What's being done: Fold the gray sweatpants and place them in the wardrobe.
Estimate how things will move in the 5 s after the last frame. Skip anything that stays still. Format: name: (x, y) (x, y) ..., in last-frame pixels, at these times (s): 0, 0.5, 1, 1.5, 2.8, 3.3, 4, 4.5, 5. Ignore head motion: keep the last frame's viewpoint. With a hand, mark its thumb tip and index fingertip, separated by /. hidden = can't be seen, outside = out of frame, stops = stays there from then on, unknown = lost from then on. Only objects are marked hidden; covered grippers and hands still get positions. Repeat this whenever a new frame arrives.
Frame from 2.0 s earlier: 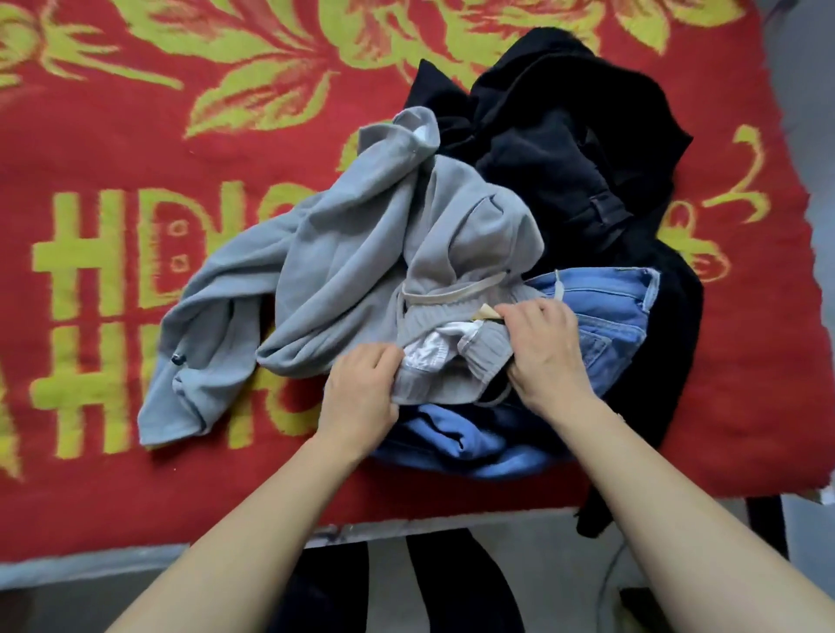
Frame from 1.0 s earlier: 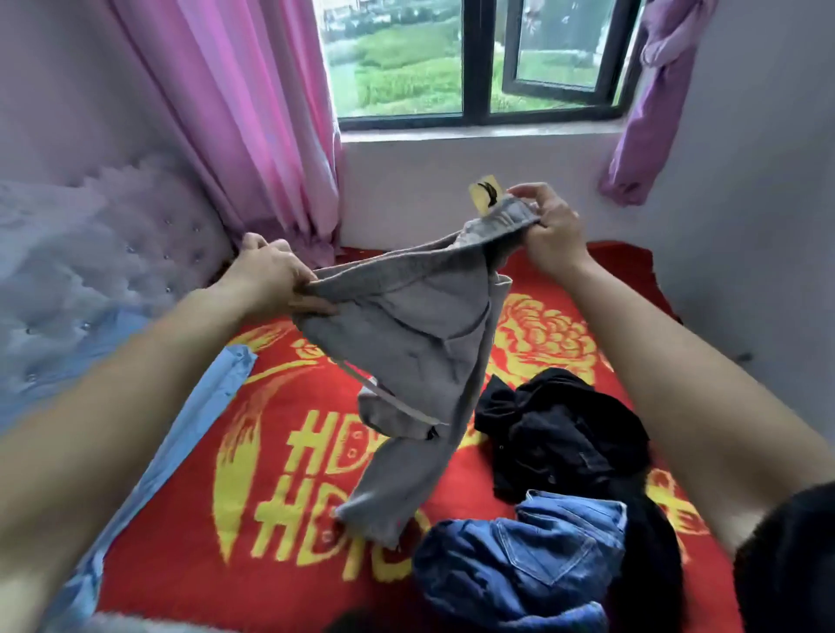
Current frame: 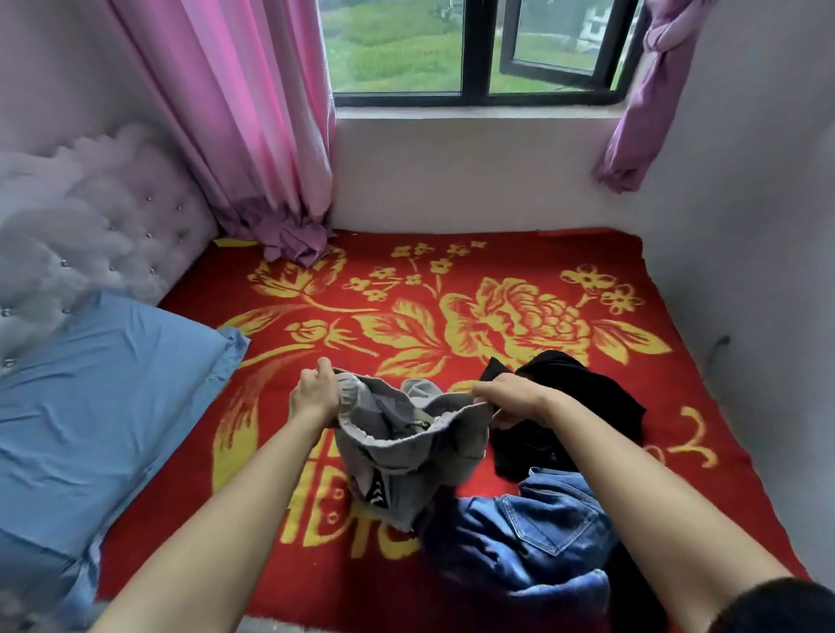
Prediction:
gray sweatpants: (408, 450) (407, 434) (412, 380) (413, 394) hidden hidden hidden hidden hidden
left hand: (328, 358)/(325, 382) (318, 364)/(334, 316) (290, 283)/(314, 267) (313, 279)/(321, 271) unknown
right hand: (473, 399)/(486, 409) (507, 384)/(509, 390) (537, 274)/(502, 253) (526, 286)/(500, 275) unknown

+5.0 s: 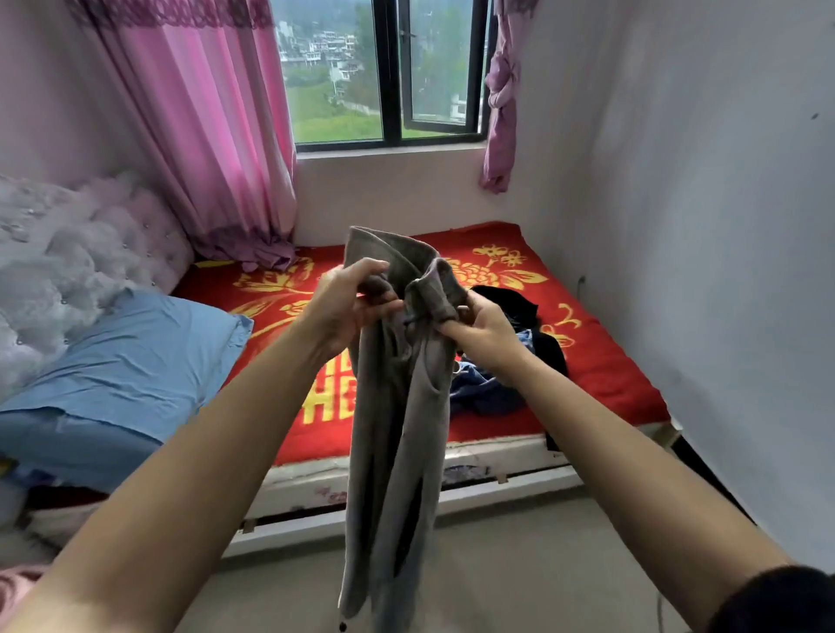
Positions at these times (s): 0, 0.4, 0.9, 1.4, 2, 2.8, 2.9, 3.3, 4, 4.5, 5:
gray sweatpants: (402, 411) (361, 357) (288, 299) (335, 274) (363, 320) (369, 367) (369, 367) (369, 367) (366, 383) (353, 397) (352, 413)
left hand: (385, 269)/(380, 275) (270, 234)/(254, 237) (212, 179)/(196, 184) (277, 188)/(269, 186) (309, 263)/(310, 263) (344, 319)/(331, 308) (345, 338)/(336, 329) (333, 337)/(330, 332) (314, 416)/(303, 431) (306, 440)/(306, 450) (327, 502)/(318, 504)
right hand: (439, 325)/(435, 302) (471, 220)/(475, 216) (413, 134)/(427, 141) (401, 165)/(411, 168) (386, 250)/(391, 252) (381, 318)/(390, 307) (377, 334)/(386, 325) (374, 337)/(386, 328) (385, 415)/(386, 407) (406, 438)/(411, 442) (408, 500)/(416, 503)

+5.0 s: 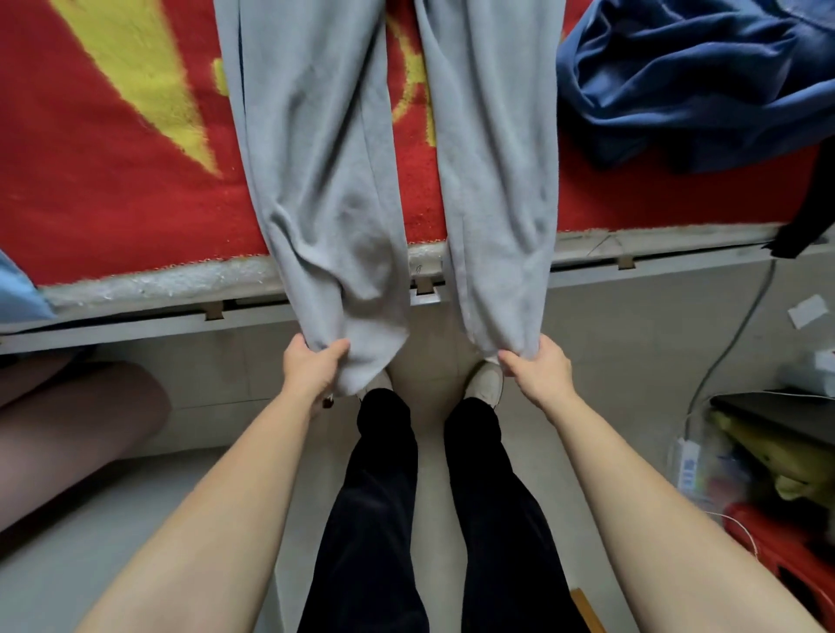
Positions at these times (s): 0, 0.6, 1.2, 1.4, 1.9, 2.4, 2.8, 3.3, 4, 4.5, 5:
gray sweatpants: (365, 117) (367, 145) (376, 19) (376, 19) (412, 57) (429, 105) (371, 72) (332, 79) (350, 26) outside (339, 6)
left hand: (346, 342)/(329, 338) (354, 380)/(356, 365) (404, 277)/(397, 273) (436, 213)/(418, 225) (446, 267)/(438, 262) (536, 251)/(521, 266) (446, 305)/(449, 309) (309, 302)/(286, 295) (255, 166)/(249, 157) outside outside
right hand: (502, 352)/(513, 350) (491, 340)/(496, 350) (563, 182)/(544, 179) (537, 102)/(537, 133) (562, 125)/(564, 144) (554, 105)/(544, 122) (441, 93)/(445, 101) (285, 142)/(276, 149) (384, 24)/(408, 35) outside outside

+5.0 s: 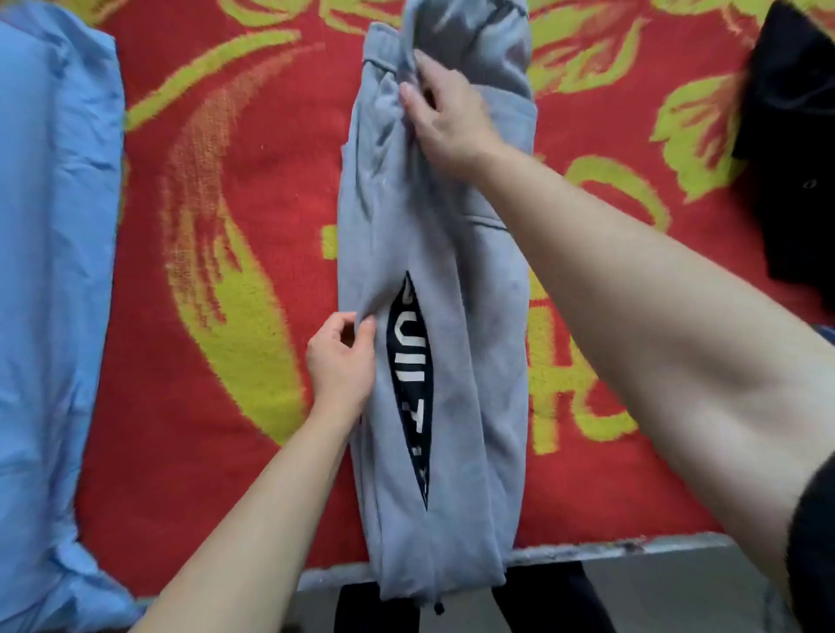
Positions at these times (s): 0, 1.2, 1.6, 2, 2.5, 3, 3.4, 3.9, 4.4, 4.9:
gray sweatpants: (437, 287) (436, 269) (436, 269) (436, 269) (438, 316) (438, 348) (440, 384) (450, 386) (457, 497) (462, 391)
left hand: (367, 320)/(370, 326) (396, 1)/outside (408, 192)/(379, 155) (420, 344)/(388, 311) (370, 478)/(373, 500) (404, 551)/(390, 567) (399, 562)/(395, 588) (401, 550)/(396, 575) outside (388, 570)/(393, 562)
right hand: (405, 94)/(404, 99) outside (463, 188)/(502, 141) (487, 343)/(505, 323) (561, 480)/(556, 460) (527, 512)/(523, 515) (532, 545)/(544, 573) (504, 554)/(503, 544) outside (565, 549)/(556, 554)

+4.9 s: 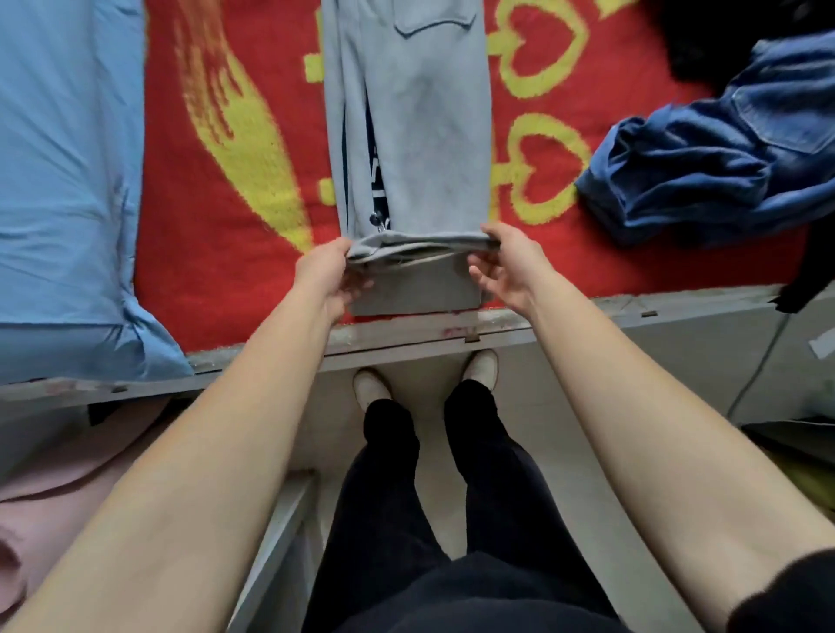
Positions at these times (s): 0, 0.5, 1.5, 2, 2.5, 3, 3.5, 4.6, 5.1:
gray sweatpants: (411, 144) (415, 111) (428, 58) (411, 62) (414, 73) (404, 27) (397, 24) (394, 14) (195, 254)
left hand: (359, 251)/(363, 246) (394, 281)/(376, 237) (390, 155)/(380, 160) (372, 140)/(346, 175) (377, 156)/(375, 170) (319, 36)/(344, 57) (345, 17)/outside (349, 21)/(357, 30) (153, 353)/(140, 323)
right hand: (481, 226)/(475, 234) (472, 266)/(470, 227) (503, 123)/(528, 127) (454, 163)/(487, 99) (473, 205)/(458, 141) outside (434, 29)/outside outside (327, 153)/(301, 105)

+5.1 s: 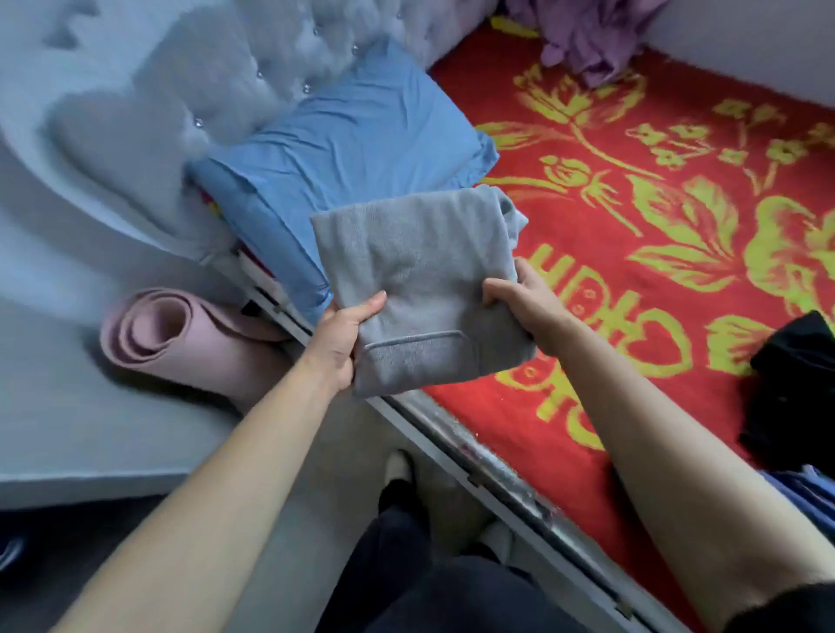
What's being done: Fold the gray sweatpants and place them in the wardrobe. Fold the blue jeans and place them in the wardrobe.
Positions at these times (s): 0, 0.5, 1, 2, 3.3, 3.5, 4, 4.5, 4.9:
gray sweatpants: (424, 290) outside outside (117, 583) (152, 497) (148, 477) (129, 490) (129, 490) hidden
left hand: (390, 302)/(387, 293) outside outside (135, 567)/(142, 562) (187, 489)/(167, 473) (181, 466)/(157, 454) (156, 486)/(147, 473) (65, 588)/(57, 568) outside
right hand: (482, 296)/(487, 281) (62, 566)/(100, 499) outside (167, 545)/(178, 532) (208, 468)/(205, 447) (215, 452)/(207, 439) (191, 460)/(190, 440) (100, 553)/(112, 518) outside

